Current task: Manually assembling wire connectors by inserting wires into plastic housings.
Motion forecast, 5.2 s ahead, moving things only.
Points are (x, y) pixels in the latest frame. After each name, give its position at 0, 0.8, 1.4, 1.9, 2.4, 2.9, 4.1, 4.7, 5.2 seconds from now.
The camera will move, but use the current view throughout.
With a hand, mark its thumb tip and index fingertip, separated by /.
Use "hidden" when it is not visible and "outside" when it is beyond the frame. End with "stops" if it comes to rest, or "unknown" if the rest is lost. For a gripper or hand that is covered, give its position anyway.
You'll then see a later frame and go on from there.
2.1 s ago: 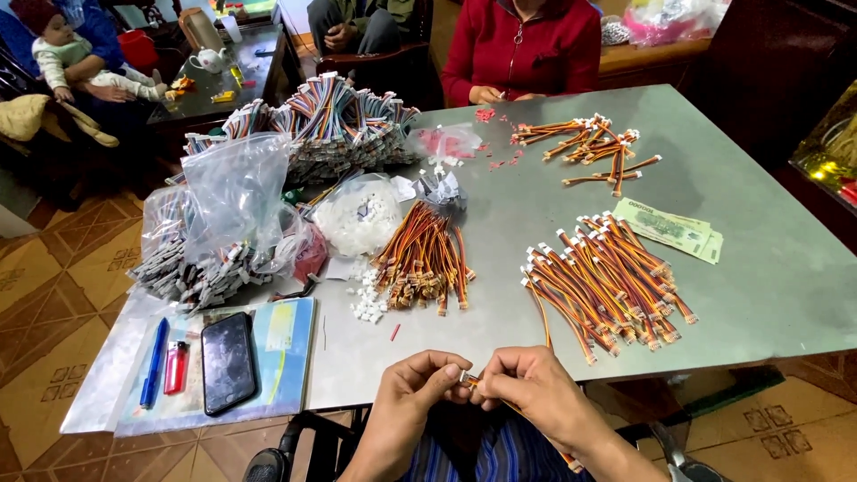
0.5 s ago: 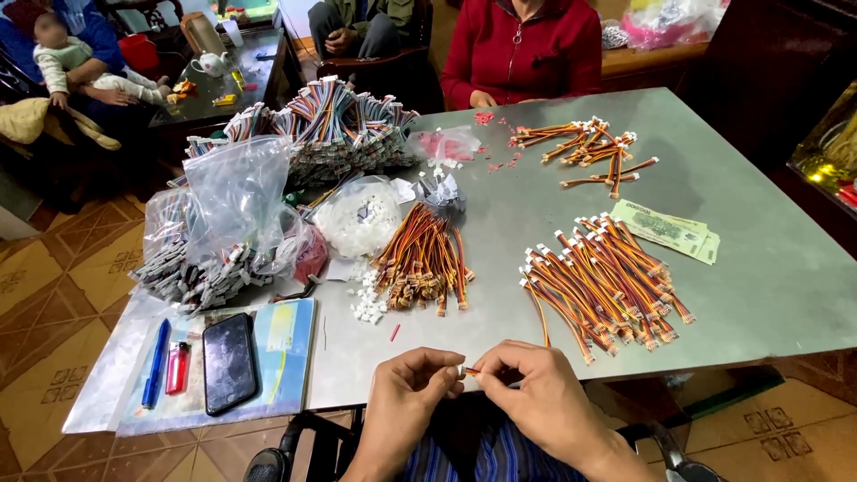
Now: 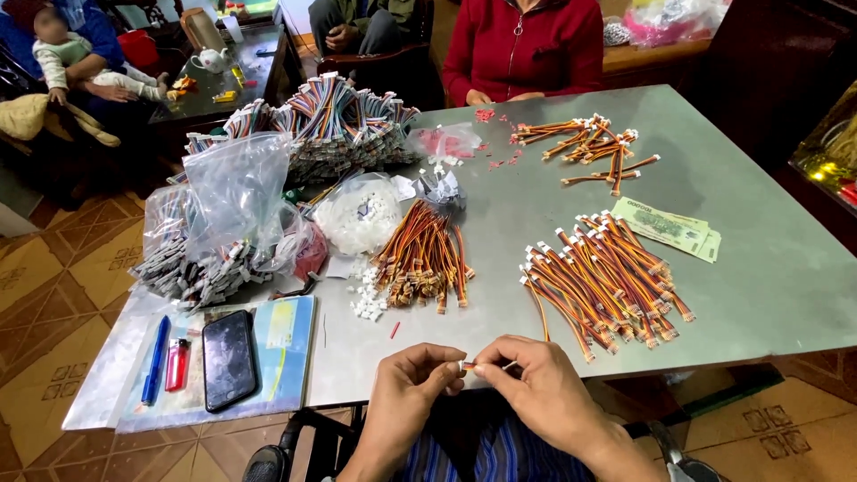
orange-red wire harness: (474, 367) (474, 369) (485, 384) (474, 371) (484, 345) (547, 312) stops
orange-red wire harness: hidden hidden hidden hidden hidden hidden (485, 391) (489, 426) (505, 381)
left hand: (458, 363)/(466, 360) (459, 353)/(467, 363) (460, 358)/(464, 377) (458, 346)/(462, 367) (470, 333)/(472, 345) (446, 291)/(455, 290) (456, 394)/(454, 379) (456, 369)/(450, 384) (394, 325)/(361, 330)
right hand: (475, 368)/(476, 379) (469, 366)/(472, 381) (472, 365)/(474, 383) (470, 370)/(473, 383) (486, 345)/(486, 361) (527, 309)/(536, 281) (475, 351)/(482, 361) (461, 384)/(467, 395) (476, 356)/(482, 367)

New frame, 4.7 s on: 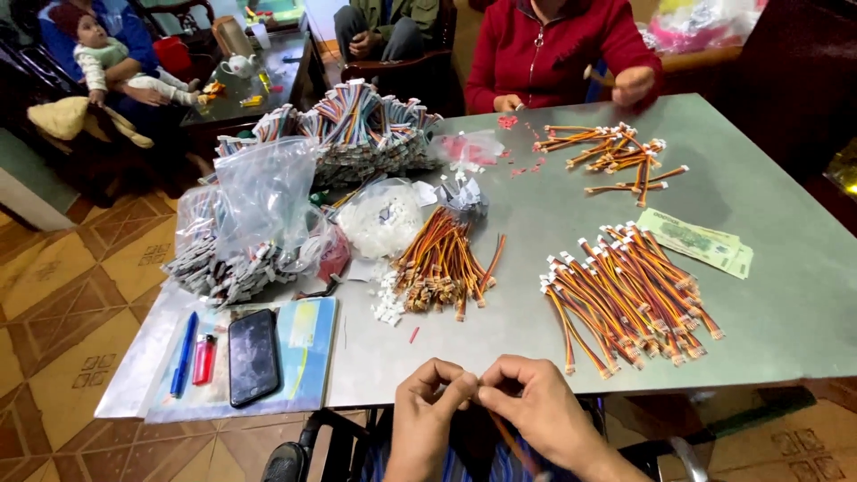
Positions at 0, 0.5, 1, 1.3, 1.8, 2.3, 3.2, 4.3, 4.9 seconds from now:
orange-red wire harness: (506, 434) (523, 390) (526, 389) (518, 387) (488, 378) stops
small white connector housing: hidden hidden hidden (446, 348) (473, 368) (475, 371) (478, 374) (479, 373) (483, 369)
left hand: (474, 375)/(467, 390) (412, 329)/(379, 332) (385, 325)/(384, 324) (444, 356)/(447, 348) (467, 359)/(480, 359) (471, 362)/(479, 365) (472, 370)/(483, 367) (475, 368)/(486, 369) (479, 360)/(484, 373)
right hand: (478, 391)/(484, 401) (494, 363)/(500, 374) (494, 363)/(503, 378) (491, 367)/(496, 378) (488, 375)/(491, 388) (489, 376)/(493, 388) (489, 377)/(493, 389) (489, 372)/(492, 388) (487, 369)/(490, 383)

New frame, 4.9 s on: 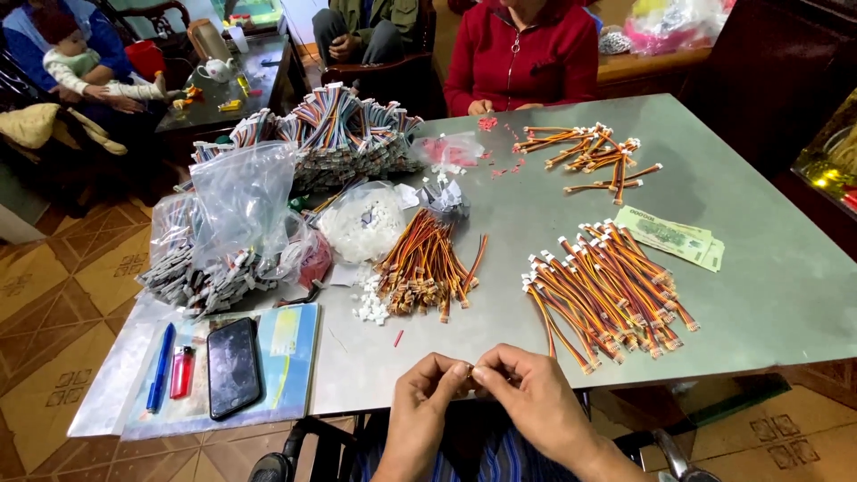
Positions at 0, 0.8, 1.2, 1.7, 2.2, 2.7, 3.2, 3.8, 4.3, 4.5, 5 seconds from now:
orange-red wire harness: (474, 378) (478, 355) (540, 317) (542, 325) stops
orange-red wire harness: hidden hidden hidden (462, 274) (484, 323) (488, 386) (492, 439) (514, 387) (509, 384) (503, 380) (469, 372)
small white connector housing: (470, 371) (497, 317) (507, 296) stops
left hand: (465, 363)/(471, 375) (447, 335)/(453, 350) (469, 292)/(459, 308) (457, 319)/(463, 326) (478, 378)/(475, 397) (474, 419)/(476, 420) (472, 378)/(467, 385) (413, 347)/(393, 344) (382, 322)/(377, 325) (381, 323)/(376, 329) (447, 357)/(455, 355)
right hand: (473, 371)/(476, 385) (481, 368)/(483, 378) (530, 326)/(543, 330) (507, 319)/(507, 320) (468, 361)/(474, 369) (481, 351)/(488, 361) (465, 399)/(486, 408) (482, 359)/(485, 368) (480, 365)/(486, 375) (478, 364)/(485, 377) (474, 374)/(471, 380)

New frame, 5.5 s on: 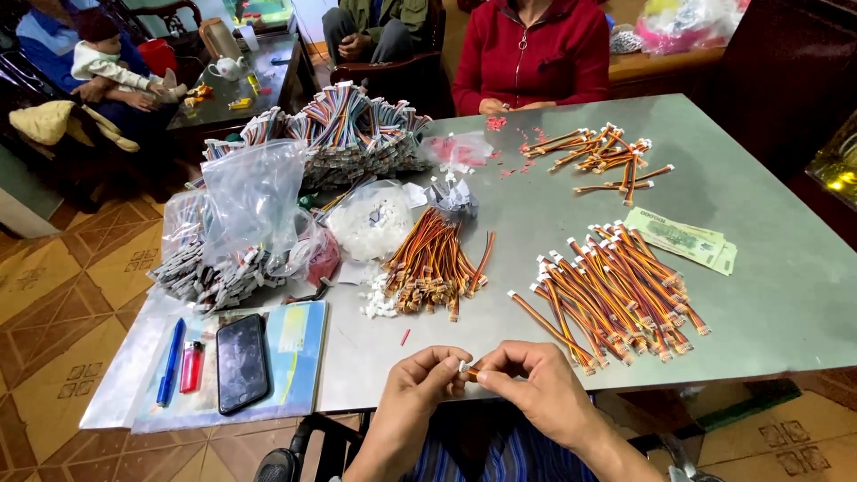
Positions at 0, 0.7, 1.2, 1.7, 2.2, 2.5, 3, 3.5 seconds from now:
left hand: (457, 356)/(471, 360) (466, 371)/(475, 364) (462, 368)/(469, 364) (461, 365)/(472, 361) (464, 358)/(467, 376) (464, 361)/(468, 378) (463, 358)/(466, 374) (471, 354)/(474, 370)

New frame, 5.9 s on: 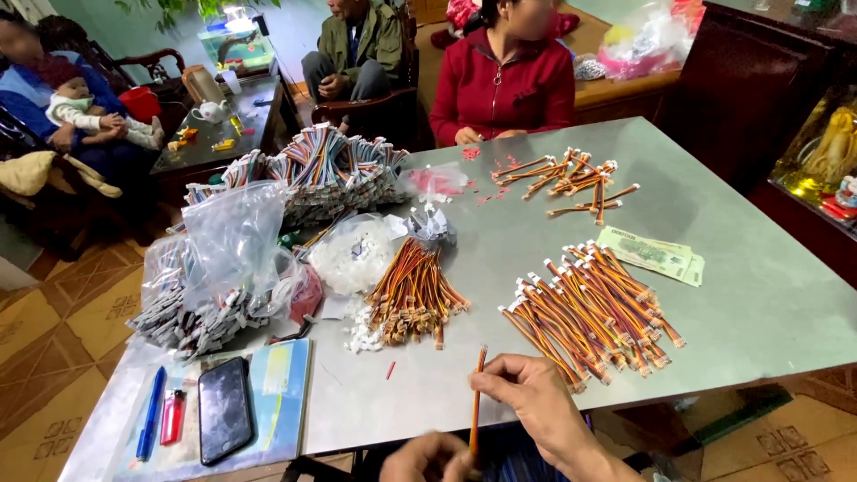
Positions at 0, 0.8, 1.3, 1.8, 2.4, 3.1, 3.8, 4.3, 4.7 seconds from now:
orange-red wire harness: (475, 402) (485, 477) (456, 407) (488, 414) (504, 422) (457, 408) stops
left hand: (461, 445)/(461, 446) (457, 406)/(452, 417) (443, 393)/(437, 413) (347, 355)/(342, 340) (337, 353)/(341, 350) (439, 393)/(448, 392) (443, 396)/(451, 398) stops
right hand: (471, 380)/(476, 389) (454, 438)/(476, 446) (450, 410)/(454, 419) (465, 399)/(472, 411) (466, 397)/(472, 407) (461, 406)/(461, 419) (460, 406)/(464, 424) (465, 409)/(470, 423) (459, 406)/(460, 418)

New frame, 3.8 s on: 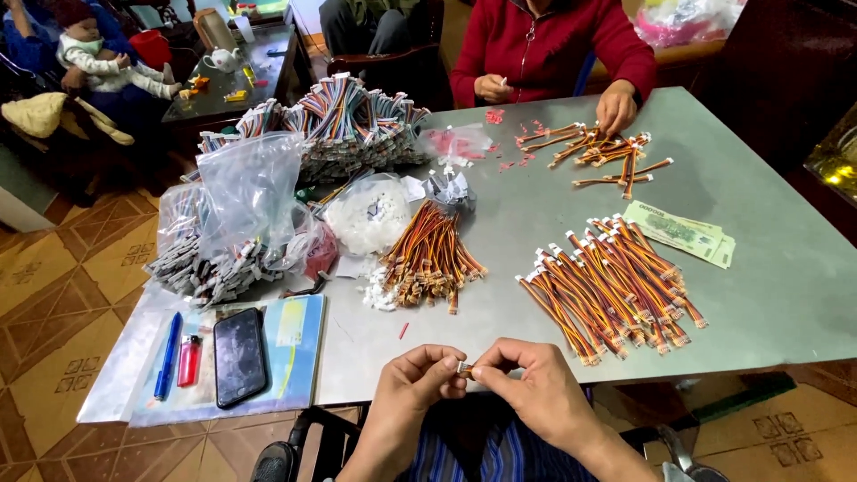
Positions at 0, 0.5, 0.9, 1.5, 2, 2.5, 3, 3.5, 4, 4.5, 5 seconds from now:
orange-red wire harness: (474, 372) (476, 371) (473, 369) (473, 367) (474, 367) (474, 370) (473, 371) (481, 363) (544, 311) (543, 307) (556, 317)
orange-red wire harness: hidden hidden hidden hidden hidden hidden hidden hidden hidden (476, 248) (491, 310)
left hand: (457, 358)/(464, 360) (461, 368)/(468, 364) (458, 363)/(466, 363) (458, 361)/(468, 360) (460, 359)/(469, 359) (467, 356)/(470, 369) (458, 350)/(466, 365) (468, 340)/(474, 354) (505, 273)/(476, 268) (450, 285)/(457, 290) (481, 361)/(478, 362)
right hand: (473, 368)/(476, 386) (478, 372)/(483, 386) (473, 369)/(473, 380) (475, 367)/(475, 382) (471, 367)/(472, 382) (470, 368)/(472, 382) (469, 367)/(471, 375) (478, 358)/(480, 370) (538, 320)/(549, 314) (537, 317)/(546, 317) (475, 350)/(481, 361)

